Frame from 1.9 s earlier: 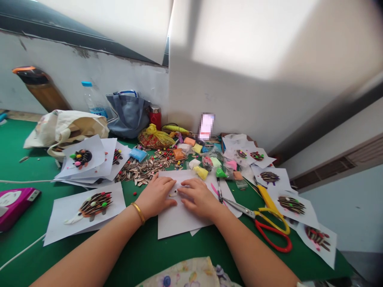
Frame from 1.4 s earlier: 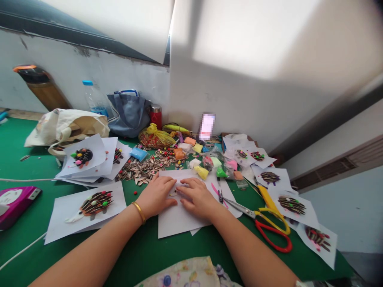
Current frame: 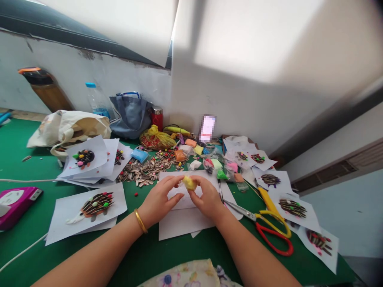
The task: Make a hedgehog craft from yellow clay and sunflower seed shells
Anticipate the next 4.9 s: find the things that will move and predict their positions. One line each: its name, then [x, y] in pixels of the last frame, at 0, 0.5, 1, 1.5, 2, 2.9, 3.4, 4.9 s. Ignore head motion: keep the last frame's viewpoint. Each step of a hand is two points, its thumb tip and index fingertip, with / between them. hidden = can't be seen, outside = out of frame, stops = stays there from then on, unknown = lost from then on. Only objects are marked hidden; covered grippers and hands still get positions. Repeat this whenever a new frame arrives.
plastic packet of yellow clay: [190, 183] [188, 187] [187, 189] [188, 190] [200, 183] [189, 194] [188, 195] [185, 193]
left hand: [182, 194]/[185, 178] [182, 193]/[185, 181] [181, 193]/[182, 185] [182, 193]/[184, 189] [174, 182]/[177, 179] [183, 195]/[186, 193] [181, 194]/[187, 190] [181, 194]/[182, 184]
right hand: [191, 191]/[190, 179] [188, 194]/[186, 182] [187, 197]/[184, 181] [186, 196]/[182, 187] [191, 188]/[195, 174] [184, 196]/[183, 193] [183, 199]/[183, 193] [185, 195]/[184, 199]

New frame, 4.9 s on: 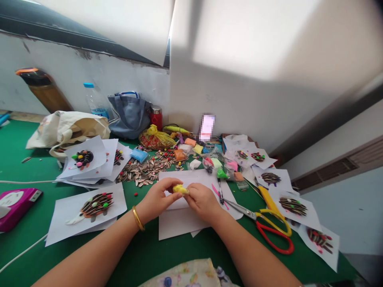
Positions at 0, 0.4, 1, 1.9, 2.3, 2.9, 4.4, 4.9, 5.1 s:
plastic packet of yellow clay: [185, 192] [188, 192] [186, 192] [184, 195] [182, 197] [207, 180] [215, 184] stops
piece of yellow clay: [178, 188] [172, 182] [170, 180] [168, 185] [167, 182] [172, 179] [173, 187] [181, 190] [183, 187]
left hand: [181, 193]/[182, 184] [176, 183]/[174, 182] [177, 184]/[175, 174] [177, 184]/[175, 182] [169, 180]/[175, 179] [172, 177]/[175, 169] [177, 185]/[175, 184] [180, 188]/[184, 184] [180, 189]/[183, 176]
right hand: [184, 195]/[184, 198] [184, 197]/[183, 189] [183, 197]/[180, 189] [181, 200]/[178, 191] [179, 202]/[178, 193] [209, 183]/[204, 177] [167, 200]/[169, 188] [180, 194]/[175, 196] [182, 192]/[180, 188]

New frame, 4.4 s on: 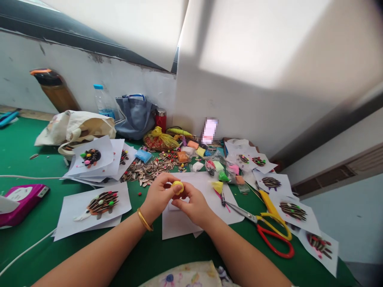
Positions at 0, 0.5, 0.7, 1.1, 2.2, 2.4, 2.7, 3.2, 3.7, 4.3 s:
piece of yellow clay: [178, 187] [185, 191] [187, 187] [184, 188] stops
left hand: [182, 185]/[179, 184] [185, 188]/[189, 185] [185, 190]/[188, 177] [182, 186]/[183, 185] [185, 192]/[187, 188] [183, 189]/[185, 188] [186, 196]/[191, 185] [186, 195]/[190, 183] [186, 196]/[190, 180] [186, 194]/[189, 185]
right hand: [172, 199]/[173, 188] [184, 194]/[179, 196] [187, 192]/[184, 188] [187, 194]/[189, 181] [184, 195]/[180, 194] [190, 189]/[180, 187] [187, 192]/[183, 194] [188, 190]/[183, 192] [189, 191]/[182, 194] [191, 189]/[184, 198]

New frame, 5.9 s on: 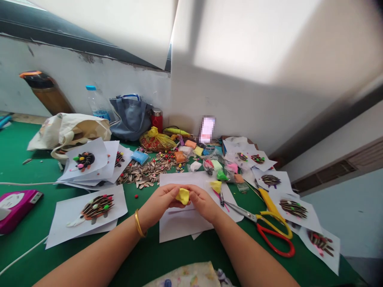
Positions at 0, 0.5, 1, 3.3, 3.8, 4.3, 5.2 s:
right hand: [188, 195]/[178, 190] [187, 193]/[179, 190] [182, 199]/[177, 191] [154, 250]/[148, 212] unknown

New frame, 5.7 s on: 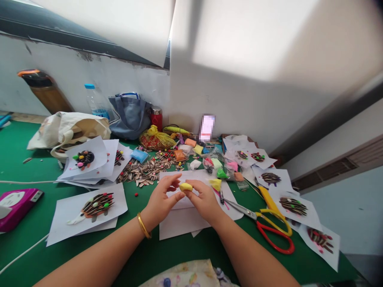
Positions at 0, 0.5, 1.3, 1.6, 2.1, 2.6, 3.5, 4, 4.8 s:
piece of yellow clay: [186, 187] [183, 186] [183, 194] stops
left hand: [185, 192]/[185, 179] [182, 189]/[183, 184] [184, 191]/[186, 190] [182, 189]/[185, 184] [182, 190]/[185, 186] [184, 192]/[185, 191] [183, 191]/[184, 194] [181, 188]/[182, 191] [180, 188]/[181, 187]
right hand: [184, 192]/[180, 186] [182, 193]/[178, 186] [182, 197]/[180, 200] [183, 195]/[182, 200] [183, 196]/[182, 199] stops

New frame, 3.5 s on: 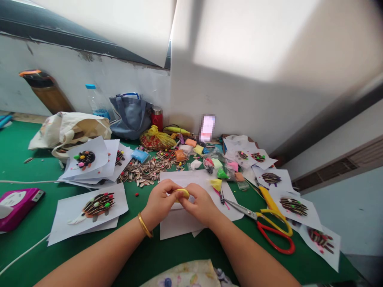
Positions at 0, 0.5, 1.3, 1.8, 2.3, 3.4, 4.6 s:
piece of yellow clay: [182, 193] [181, 193] [182, 193] [182, 195] [182, 195] [171, 182] [191, 179]
left hand: [184, 191]/[184, 194] [181, 188]/[182, 191] [180, 188]/[181, 187] [181, 189]/[182, 188] [180, 187]/[181, 186] [172, 177]/[173, 177] [172, 190]/[173, 192]
right hand: [180, 198]/[180, 198] [183, 195]/[180, 196] [183, 196]/[181, 197] [183, 196]/[181, 196] [184, 194]/[183, 194] [199, 177]/[192, 179] [194, 178]/[192, 179]

